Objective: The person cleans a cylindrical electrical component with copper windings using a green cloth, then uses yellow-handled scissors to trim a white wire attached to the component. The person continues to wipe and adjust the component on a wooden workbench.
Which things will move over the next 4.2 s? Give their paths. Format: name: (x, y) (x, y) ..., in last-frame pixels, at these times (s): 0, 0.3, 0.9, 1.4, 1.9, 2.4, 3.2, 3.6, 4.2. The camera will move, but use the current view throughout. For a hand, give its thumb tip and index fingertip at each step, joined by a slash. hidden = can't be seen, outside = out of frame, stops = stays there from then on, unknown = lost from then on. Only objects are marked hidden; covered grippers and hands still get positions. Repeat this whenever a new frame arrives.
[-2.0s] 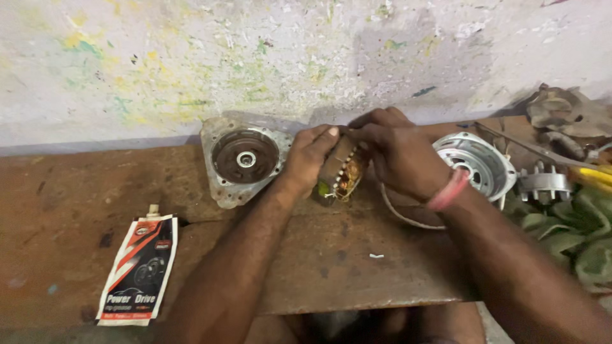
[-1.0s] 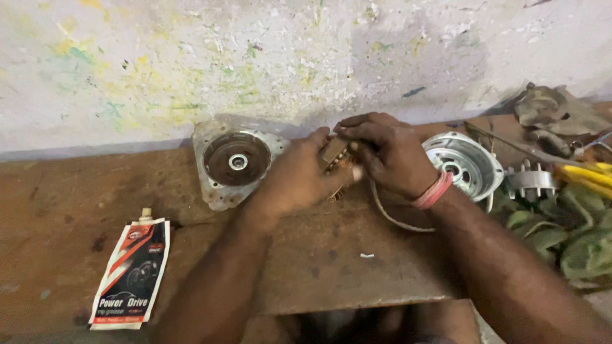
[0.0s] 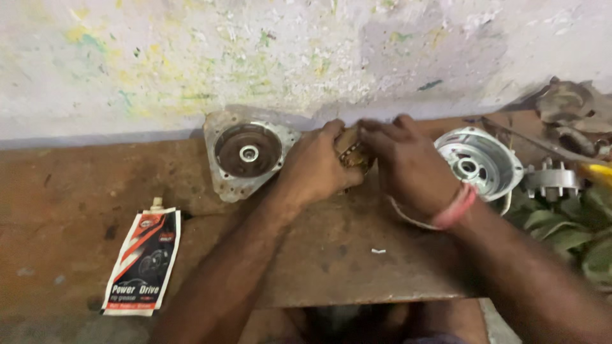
folded green-backed sandpaper strip: hidden hidden hidden hidden (397, 96) hidden hidden hidden (356, 123)
left hand: (358, 177)/(339, 126) (360, 173)/(341, 126) (357, 177)/(342, 136) (362, 172)/(341, 123) (359, 179)/(339, 121) (356, 177)/(336, 124) (364, 173)/(313, 88) (362, 176)/(318, 89) (361, 179)/(316, 101)
right hand: (375, 157)/(352, 130) (379, 153)/(353, 135) (379, 162)/(355, 131) (378, 151)/(357, 131) (410, 110)/(400, 91) (372, 155)/(355, 123) (371, 163)/(351, 137) (373, 157)/(355, 130) (384, 145)/(365, 128)

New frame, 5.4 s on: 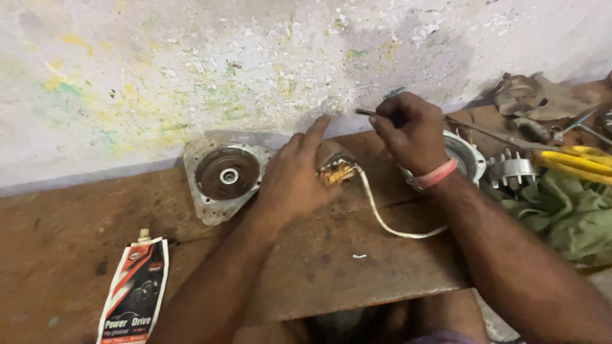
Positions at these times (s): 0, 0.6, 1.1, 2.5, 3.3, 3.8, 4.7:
copper-wound motor stator with white wire: (333, 166) (316, 169) (319, 166) (320, 160) (316, 165) (316, 166) (325, 167)
folded green-backed sandpaper strip: (368, 113) (338, 143) (340, 134) (331, 136) hidden hidden (334, 139)
left hand: (337, 192)/(321, 117) (326, 185)/(287, 134) (327, 192)/(294, 135) (334, 181)/(286, 126) (332, 183)/(282, 129) (337, 185)/(286, 130) (338, 192)/(296, 130)
right hand: (375, 120)/(383, 117) (353, 153)/(342, 139) (351, 135)/(339, 131) (334, 144)/(324, 142) (337, 156)/(315, 151) (337, 151)/(326, 148) (335, 136)/(342, 132)

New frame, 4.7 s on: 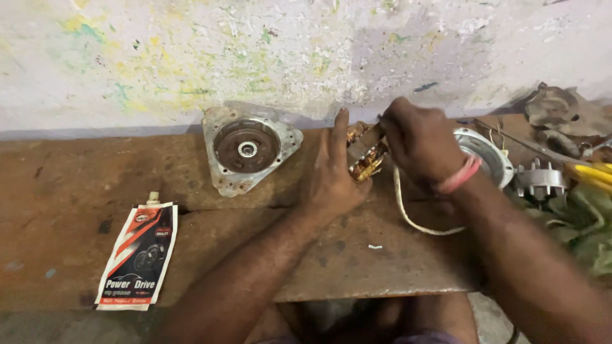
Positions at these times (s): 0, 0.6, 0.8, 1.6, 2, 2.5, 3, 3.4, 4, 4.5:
copper-wound motor stator with white wire: (362, 151) (361, 150) (358, 146) (354, 131) stops
folded green-backed sandpaper strip: (380, 122) (375, 124) hidden hidden hidden (362, 148) (369, 156) (377, 162) (361, 184) (363, 150)
left hand: (369, 179)/(340, 107) (368, 176)/(339, 106) (370, 173)/(337, 102) (369, 129)/(338, 96) (358, 97)/(350, 98) (357, 96)/(346, 89) (350, 96)/(343, 91) (345, 94)/(339, 91) (344, 93)/(339, 92) (353, 96)/(344, 91)
right hand: (382, 119)/(390, 117) (375, 121)/(383, 122) (372, 130)/(378, 129) (352, 241)/(344, 234) (376, 161)/(367, 153) (368, 163)/(363, 143) (388, 152)/(383, 156) (383, 173)/(379, 160) (367, 202)/(351, 179) (370, 169)/(364, 151)

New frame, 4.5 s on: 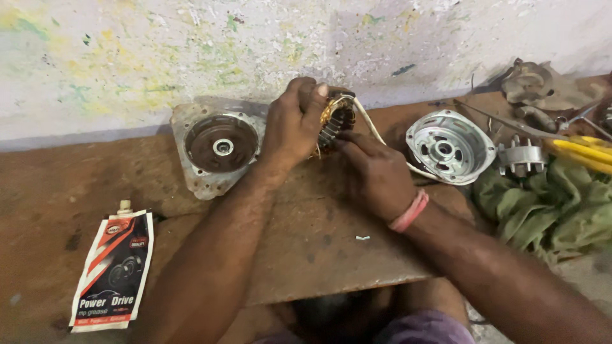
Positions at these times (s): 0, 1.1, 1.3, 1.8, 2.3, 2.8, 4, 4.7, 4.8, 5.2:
left hand: (324, 86)/(315, 83) (339, 101)/(325, 86) stops
right hand: (347, 161)/(339, 142) (336, 149)/(322, 137) (333, 147)/(323, 142) (334, 152)/(322, 143) (323, 146)/(318, 138) (330, 141)/(319, 141) (336, 140)/(330, 124) (336, 155)/(329, 125) (342, 146)/(330, 124) (329, 152)/(321, 142)

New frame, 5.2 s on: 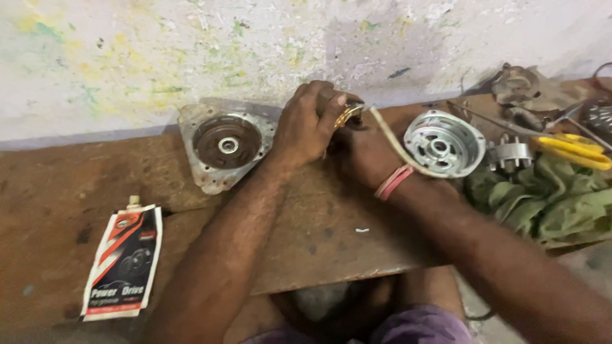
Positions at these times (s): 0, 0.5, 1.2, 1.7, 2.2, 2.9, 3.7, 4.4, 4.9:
copper-wound motor stator with white wire: (344, 116) (340, 126) (336, 124) (337, 125) (335, 122) (339, 127) (329, 125) (330, 133) (334, 126)
folded green-backed sandpaper strip: hidden (352, 165) (348, 211) stops
olive green cloth: (543, 199) (543, 199) (513, 202) (532, 199) (506, 199) (517, 202) (394, 174) stops
left hand: (339, 97)/(327, 89) (340, 99)/(328, 84) (333, 93)/(324, 90) (333, 96)/(321, 86) (330, 93)/(320, 87) (338, 101)/(324, 88) (320, 97)/(325, 86) stops
right hand: (332, 149)/(324, 139) (358, 164)/(344, 155) (532, 194)/(536, 184) (592, 151)/(581, 152) (499, 212)/(529, 201) (590, 158)/(601, 154) (357, 100)/(347, 86) (332, 106)/(336, 100) (351, 95)/(354, 98)

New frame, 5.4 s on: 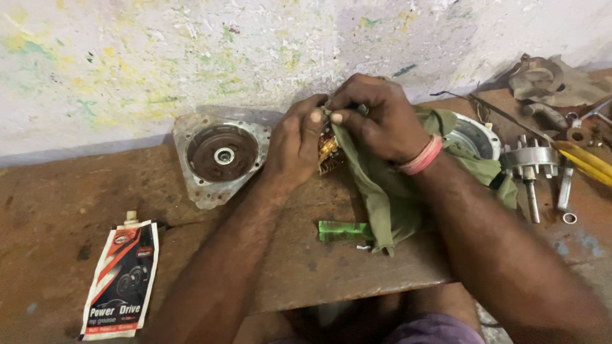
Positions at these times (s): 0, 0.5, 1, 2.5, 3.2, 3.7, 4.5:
copper-wound motor stator with white wire: (329, 145) (331, 141) (328, 153) (336, 148) (336, 148) (341, 148) (337, 158)
olive green cloth: (400, 187) (408, 163) (399, 185) (409, 183) stops
left hand: (315, 110)/(319, 96) (317, 116)/(329, 99) (321, 127)/(329, 106) (325, 120)/(329, 100) (327, 121)/(331, 100) (332, 122)/(333, 99) (331, 135)/(334, 125)
right hand: (335, 117)/(333, 112) (397, 81)/(395, 83) (345, 132)/(342, 126) (349, 123)/(347, 118) (351, 128)/(355, 121) (353, 129)/(358, 126) (347, 145)/(352, 139)

